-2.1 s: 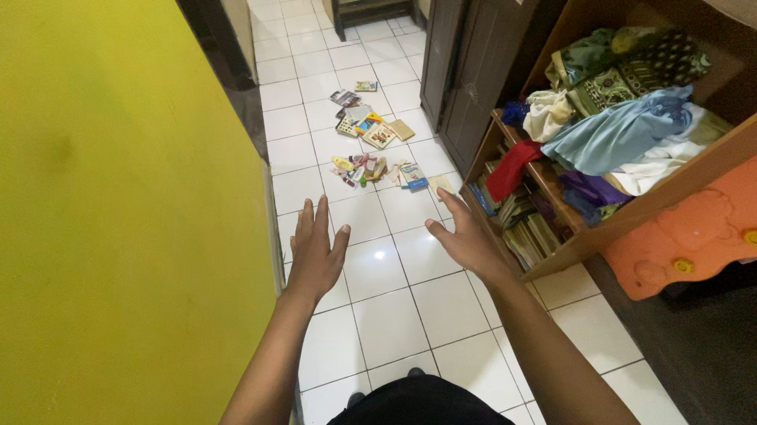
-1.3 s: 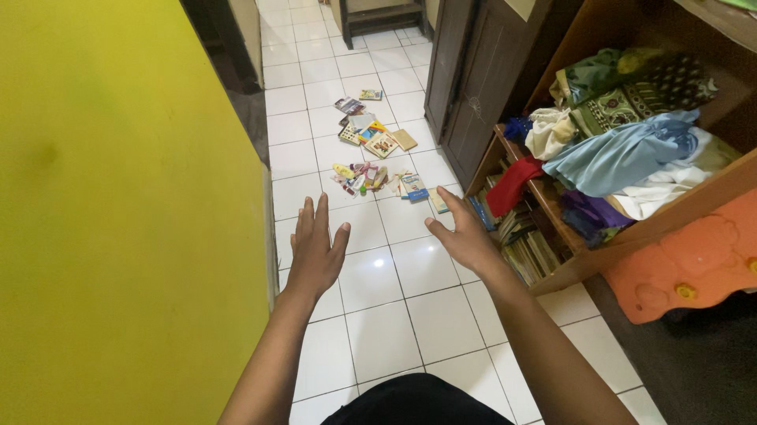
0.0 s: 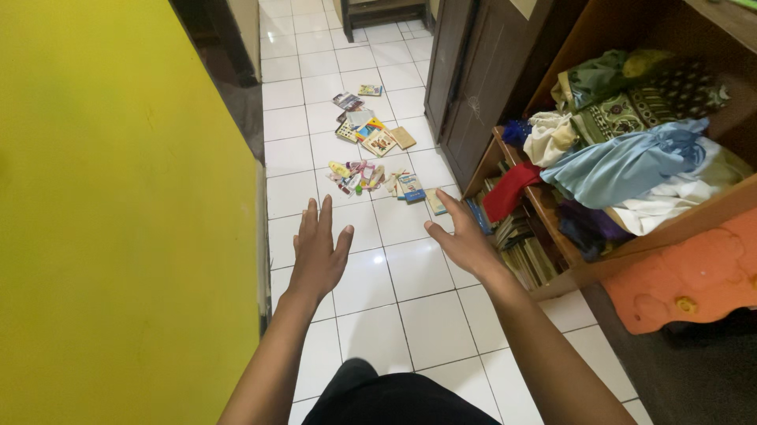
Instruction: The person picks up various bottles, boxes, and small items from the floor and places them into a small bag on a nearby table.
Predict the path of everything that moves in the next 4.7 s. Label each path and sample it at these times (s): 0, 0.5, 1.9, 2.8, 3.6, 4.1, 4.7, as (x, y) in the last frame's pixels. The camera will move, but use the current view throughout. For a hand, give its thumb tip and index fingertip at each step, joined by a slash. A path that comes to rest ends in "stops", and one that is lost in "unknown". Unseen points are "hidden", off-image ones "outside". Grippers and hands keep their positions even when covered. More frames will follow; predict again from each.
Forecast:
translucent pale yellow face tonic bottle: (376, 177) (376, 177) (376, 177) (376, 177) (361, 168) (341, 161) (337, 156)
left hand: (351, 229)/(327, 198) (343, 210)/(322, 183) (329, 130)/(320, 120) (342, 164)/(339, 157) (342, 167)/(340, 164) (341, 163)/(340, 165) (338, 157)/(336, 159)
right hand: (428, 224)/(438, 191) (415, 207)/(427, 178) (367, 142)/(373, 135) (360, 188)/(368, 190) (356, 171)/(358, 177) (338, 167)/(340, 169) (355, 186)/(358, 189)

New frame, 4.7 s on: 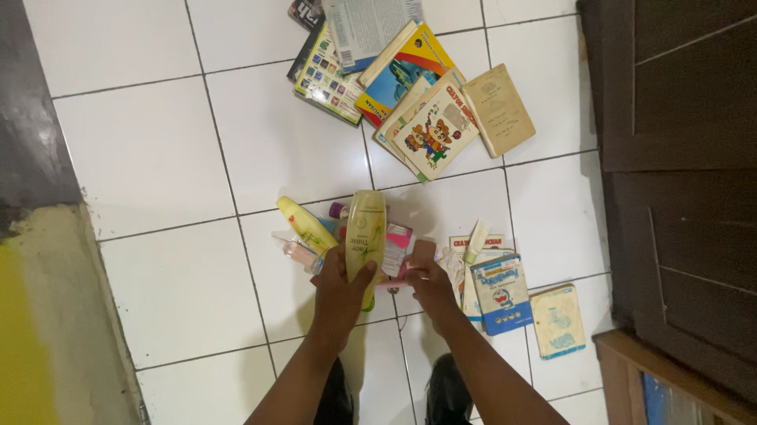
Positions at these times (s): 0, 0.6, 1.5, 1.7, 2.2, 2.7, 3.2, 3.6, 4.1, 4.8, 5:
translucent pale yellow face tonic bottle: (365, 246) (375, 252) (369, 282) (381, 312) outside hidden hidden hidden hidden hidden hidden
pink and white box: (396, 250) (410, 252) (431, 294) (448, 320) outside outside hidden hidden hidden hidden outside
left hand: (372, 263)/(361, 248) (381, 271)/(369, 256) (383, 317)/(366, 294) (399, 372)/(373, 332) unknown
right hand: (409, 276)/(410, 269) (388, 265)/(414, 251) (433, 326)/(448, 302) (457, 372)/(471, 333) outside unknown

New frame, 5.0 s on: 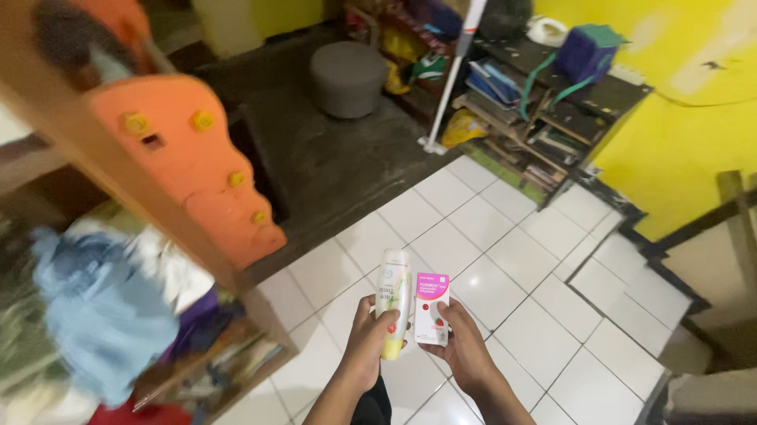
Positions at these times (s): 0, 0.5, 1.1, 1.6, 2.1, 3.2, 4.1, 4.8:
translucent pale yellow face tonic bottle: (393, 302) (416, 216) (470, 170) (517, 118) (533, 75) (562, 44) (578, 41) (576, 40)
pink and white box: (432, 308) (448, 226) (498, 170) (552, 117) (567, 77) (604, 54) (596, 50) (596, 40)
left hand: (396, 313)/(389, 300) (416, 222)/(414, 217) (470, 173)/(466, 171) (519, 120)/(515, 121) (534, 75)/(531, 78) (569, 44)/(563, 49) (585, 43)/(583, 45) (581, 40)/(581, 44)
right hand: (445, 304)/(431, 307) (460, 223)/(448, 228) (509, 165)/(498, 172) (562, 111)/(550, 119) (575, 73)/(564, 82) (611, 51)/(606, 58) (604, 44)/(598, 52) (603, 35)/(598, 40)

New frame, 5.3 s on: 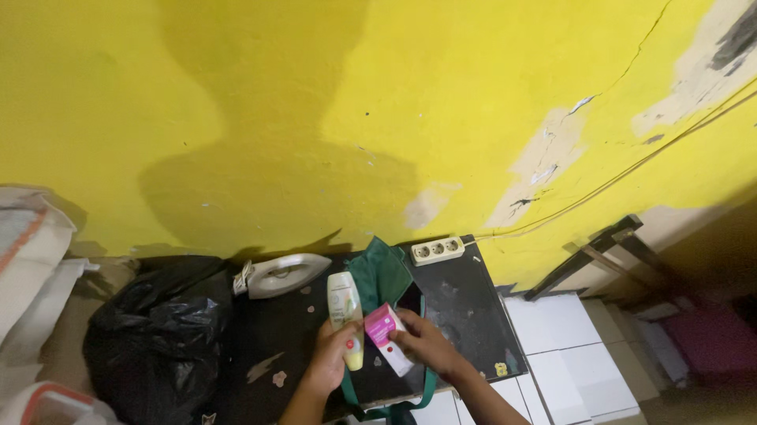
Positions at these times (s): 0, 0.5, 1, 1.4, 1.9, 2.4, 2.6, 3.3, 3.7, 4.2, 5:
translucent pale yellow face tonic bottle: (345, 316) (343, 310) (371, 323) (334, 307) (290, 307) (270, 326) (256, 333) (263, 341) (278, 338) (269, 335) (351, 328)
pink and white box: (389, 339) (376, 364) (372, 381) (407, 383) (407, 394) (384, 334) (393, 319) hidden hidden hidden hidden
purple bag with teal flap and straps: (384, 309) (384, 317) (375, 324) (380, 325) (358, 326) (345, 330) (337, 333) (343, 334) (350, 333) (345, 333) (349, 325)
left hand: (358, 325)/(359, 316) (359, 323)/(351, 311) (373, 342)/(360, 320) (350, 319)/(331, 304) (312, 313)/(292, 300) (296, 330)/(278, 321) (282, 333)/(263, 327) (289, 343)/(270, 338) (303, 340)/(281, 335) (294, 340)/(272, 333) (364, 333)/(357, 323)
right hand: (390, 334)/(385, 319) (376, 376)/(373, 346) (375, 385)/(368, 353) (402, 380)/(405, 354) (403, 389)/(405, 375) (381, 319)/(387, 336) (395, 307)/(393, 326) (356, 322)/(355, 307) (358, 318)/(355, 300) (344, 345)/(342, 324) (370, 318)/(354, 330)

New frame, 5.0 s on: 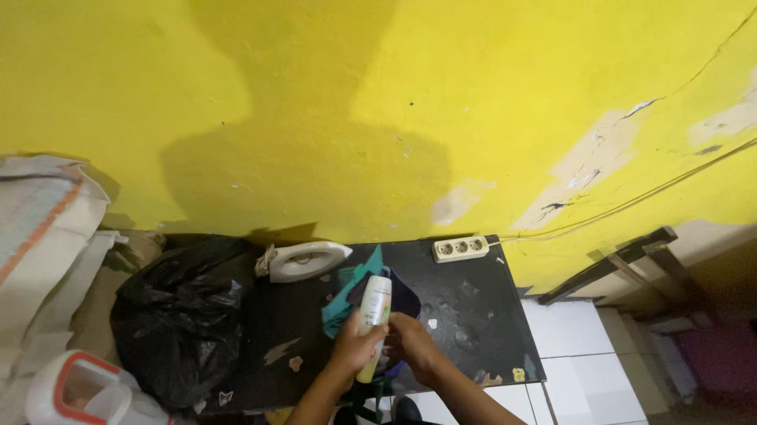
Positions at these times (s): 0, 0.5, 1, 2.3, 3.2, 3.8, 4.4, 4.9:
translucent pale yellow face tonic bottle: (373, 322) (384, 316) (380, 313) (396, 328) (377, 330) (377, 330) hidden hidden
left hand: (385, 327)/(377, 317) (377, 326)/(366, 304) (372, 336)/(361, 308) (377, 352)/(374, 326) (420, 359)/(419, 333) outside outside outside
right hand: (391, 313)/(375, 323) (391, 310)/(383, 317) (382, 312)/(376, 317) (382, 328)/(366, 323) (457, 366)/(456, 352) outside outside unknown

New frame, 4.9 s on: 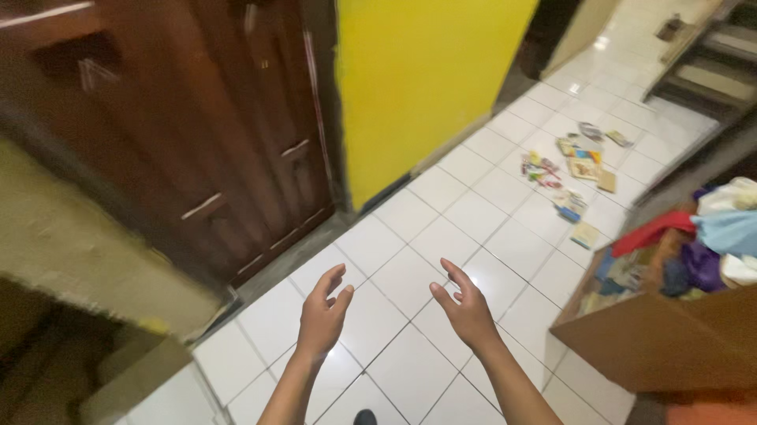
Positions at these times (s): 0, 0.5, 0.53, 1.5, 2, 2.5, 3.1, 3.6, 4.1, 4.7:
small bottle with green cap: hidden hidden hidden (541, 170) (541, 170) (541, 170) (541, 170) (541, 170) (551, 166) (557, 138)
left hand: (351, 287)/(344, 266) (448, 122)/(449, 111) (454, 119)/(454, 109) (585, 91)/(583, 87) (591, 60)/(590, 57) (586, 47)/(584, 47) (573, 93)/(576, 91) (562, 121)/(564, 121) (558, 128)/(560, 129) (556, 134)/(560, 132)
right hand: (432, 285)/(442, 261) (512, 155)/(526, 149) (517, 153)/(531, 147) (637, 114)/(639, 116) (637, 76)/(638, 82) (617, 63)/(617, 69) (565, 135)/(570, 137) (546, 171)/(554, 171) (550, 163)/(554, 167) (558, 137)/(555, 140)

